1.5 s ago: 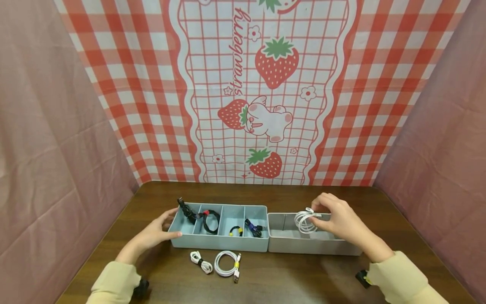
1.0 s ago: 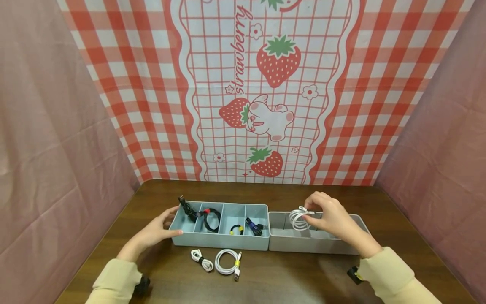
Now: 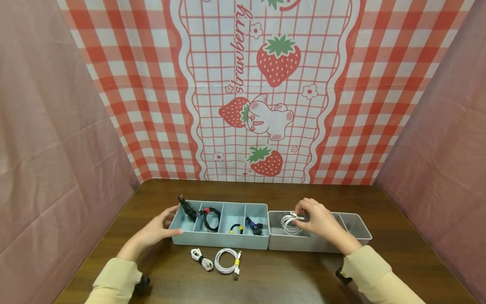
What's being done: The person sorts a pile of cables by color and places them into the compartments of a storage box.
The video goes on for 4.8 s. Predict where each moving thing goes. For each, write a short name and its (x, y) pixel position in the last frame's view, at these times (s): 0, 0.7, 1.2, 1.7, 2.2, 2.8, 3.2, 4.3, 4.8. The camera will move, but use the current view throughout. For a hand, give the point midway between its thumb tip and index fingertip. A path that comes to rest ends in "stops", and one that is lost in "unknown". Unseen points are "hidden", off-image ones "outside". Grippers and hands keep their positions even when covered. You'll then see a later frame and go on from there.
white coiled cable: (292, 223) (291, 225) (290, 226) (281, 228) stops
right hand: (298, 218) (298, 221) (297, 221) (297, 219) (295, 217) (285, 219) (274, 225) (250, 256) (245, 269)

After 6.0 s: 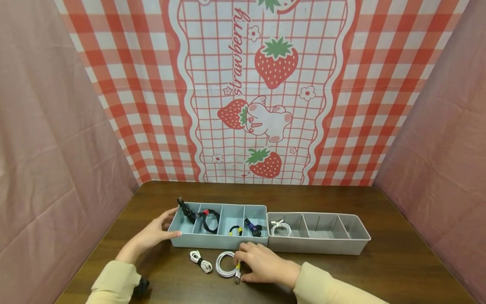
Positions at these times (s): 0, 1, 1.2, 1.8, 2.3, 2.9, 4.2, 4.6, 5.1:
white coiled cable with yellow tie: (228, 265) (238, 270) (239, 270) (245, 268) (249, 267) (257, 260) (274, 238) (283, 231) (289, 221)
right hand: (243, 270) (253, 275) (253, 277) (257, 272) (261, 268) (268, 261) (286, 239) (295, 232) (304, 224)

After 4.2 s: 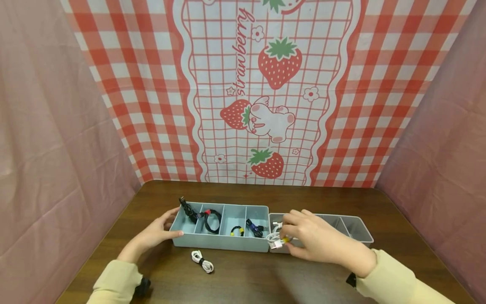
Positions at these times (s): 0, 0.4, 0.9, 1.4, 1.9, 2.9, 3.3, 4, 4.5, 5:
white coiled cable with yellow tie: (276, 240) (286, 232) (291, 222) (303, 215) (311, 216) (322, 225) (324, 230) (326, 230) (324, 233) (322, 236)
right hand: (289, 241) (297, 234) (307, 226) (316, 220) (326, 220) (333, 226) (334, 232) (334, 232) (333, 229) (333, 227)

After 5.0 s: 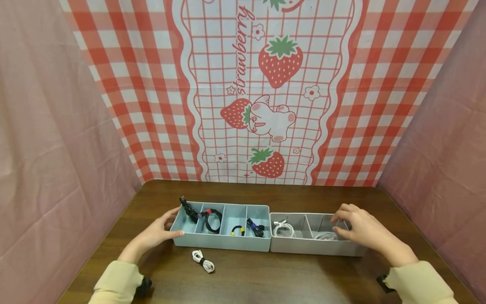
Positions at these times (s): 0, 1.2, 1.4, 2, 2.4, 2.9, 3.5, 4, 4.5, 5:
right hand: (335, 227) (321, 212) (318, 211) (300, 211) (288, 214) (270, 218) (250, 232) (235, 247) (223, 253) (218, 255)

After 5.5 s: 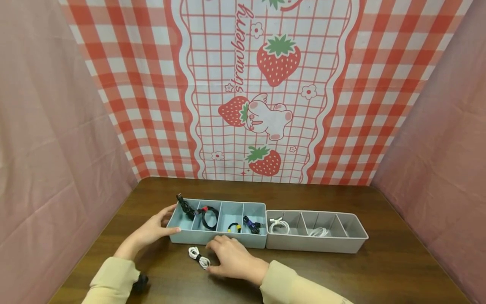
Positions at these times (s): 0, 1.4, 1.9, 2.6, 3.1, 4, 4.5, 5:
white bundled cable with black strap: (199, 258) (213, 262) (221, 266) (234, 256) (244, 245) (261, 226) (273, 217) (286, 208)
right hand: (212, 257) (227, 259) (232, 258) (244, 249) (256, 239) (274, 222) (287, 213) (301, 206)

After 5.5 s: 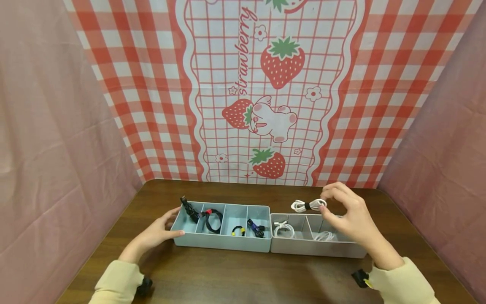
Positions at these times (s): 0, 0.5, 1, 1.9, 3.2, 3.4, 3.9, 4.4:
white bundled cable with black strap: (308, 206) (323, 203) (337, 203) (352, 208) (362, 227) (361, 229) (357, 229) (355, 229)
right hand: (324, 204) (340, 204) (355, 205) (369, 209) (375, 224) (372, 225) (364, 227) (359, 227)

